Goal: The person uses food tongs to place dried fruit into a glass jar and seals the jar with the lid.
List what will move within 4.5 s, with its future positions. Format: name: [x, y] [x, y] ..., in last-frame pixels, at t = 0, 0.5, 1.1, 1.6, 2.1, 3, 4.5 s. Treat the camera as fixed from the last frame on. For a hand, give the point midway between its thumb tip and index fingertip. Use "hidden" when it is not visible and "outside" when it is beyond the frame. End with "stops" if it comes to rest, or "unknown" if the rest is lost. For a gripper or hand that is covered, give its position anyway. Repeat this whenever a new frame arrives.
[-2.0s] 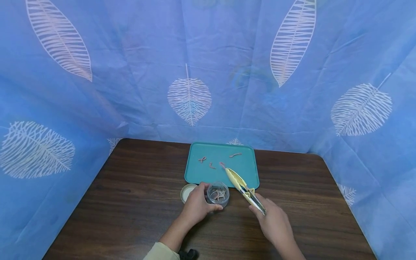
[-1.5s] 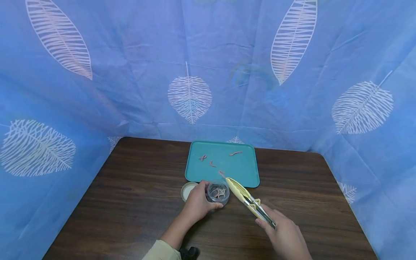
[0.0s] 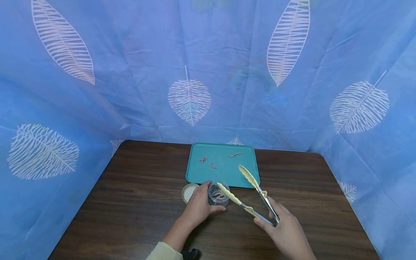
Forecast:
yellow-tipped metal food tongs: [255, 201] [251, 185] [236, 177] [234, 177] [234, 180] [232, 181] [238, 190]
right hand: [265, 208] [258, 191] [247, 182] [245, 183] [243, 185] [242, 187] [250, 197]

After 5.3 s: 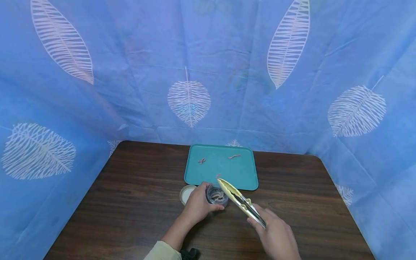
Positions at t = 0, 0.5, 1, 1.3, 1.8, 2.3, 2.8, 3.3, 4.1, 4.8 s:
yellow-tipped metal food tongs: [244, 204] [248, 213] [248, 219] [248, 218] [247, 213] [243, 204] [242, 185] [236, 176] [229, 171] [224, 171]
short dried fruit strip: [218, 176] [220, 183] [218, 190] hidden hidden hidden hidden hidden hidden hidden
right hand: [254, 213] [259, 223] [259, 229] [259, 227] [258, 220] [250, 209] [250, 191] [245, 180] [237, 174] [233, 175]

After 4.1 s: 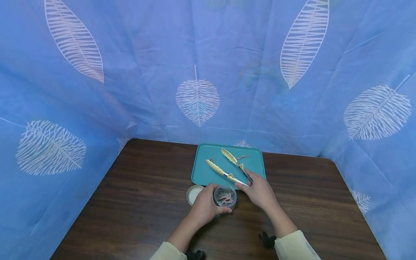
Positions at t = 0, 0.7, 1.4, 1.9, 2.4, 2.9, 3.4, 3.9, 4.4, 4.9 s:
yellow-tipped metal food tongs: [237, 173] [231, 172] [231, 173] [232, 174] [236, 178] [243, 184] [251, 192] [256, 199] [256, 206] [257, 212]
crossed dried fruit clump: [211, 160] [211, 160] [211, 160] [211, 160] [216, 162] [221, 166] [228, 170] [232, 175] [228, 180] [230, 185]
right hand: [246, 176] [241, 176] [240, 177] [241, 178] [245, 182] [252, 190] [261, 198] [266, 208] [266, 214] [269, 222]

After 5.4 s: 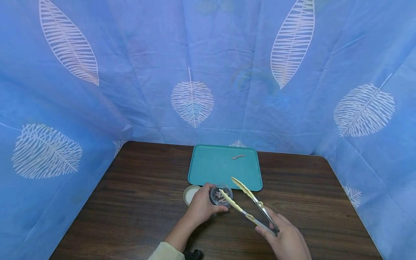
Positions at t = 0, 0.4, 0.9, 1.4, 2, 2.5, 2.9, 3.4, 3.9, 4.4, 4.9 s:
yellow-tipped metal food tongs: [254, 209] [253, 206] [253, 200] [249, 192] [251, 181] [254, 177] [254, 174] [250, 170] [251, 170] [252, 170] [252, 173]
right hand: [265, 218] [264, 215] [262, 207] [257, 199] [260, 187] [263, 184] [263, 180] [259, 175] unknown

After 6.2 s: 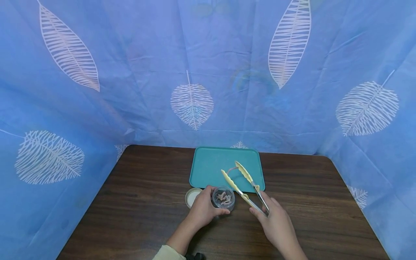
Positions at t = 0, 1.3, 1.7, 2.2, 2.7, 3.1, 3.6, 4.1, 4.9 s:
yellow-tipped metal food tongs: [250, 192] [248, 215] [254, 212] [272, 205] [300, 203] [310, 210] [309, 212] stops
right hand: [260, 200] [260, 223] [264, 221] [282, 215] [311, 214] [321, 221] [320, 225] [318, 229] [319, 229]

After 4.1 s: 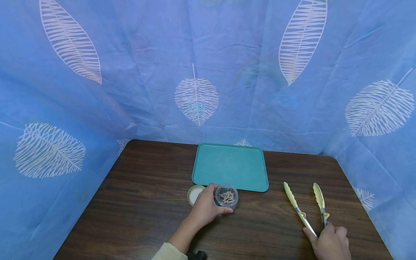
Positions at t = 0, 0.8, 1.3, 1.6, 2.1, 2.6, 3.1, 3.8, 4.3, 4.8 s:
right hand: [322, 230] [324, 230] [318, 217] [298, 208] [273, 200] [250, 198] [237, 198] stops

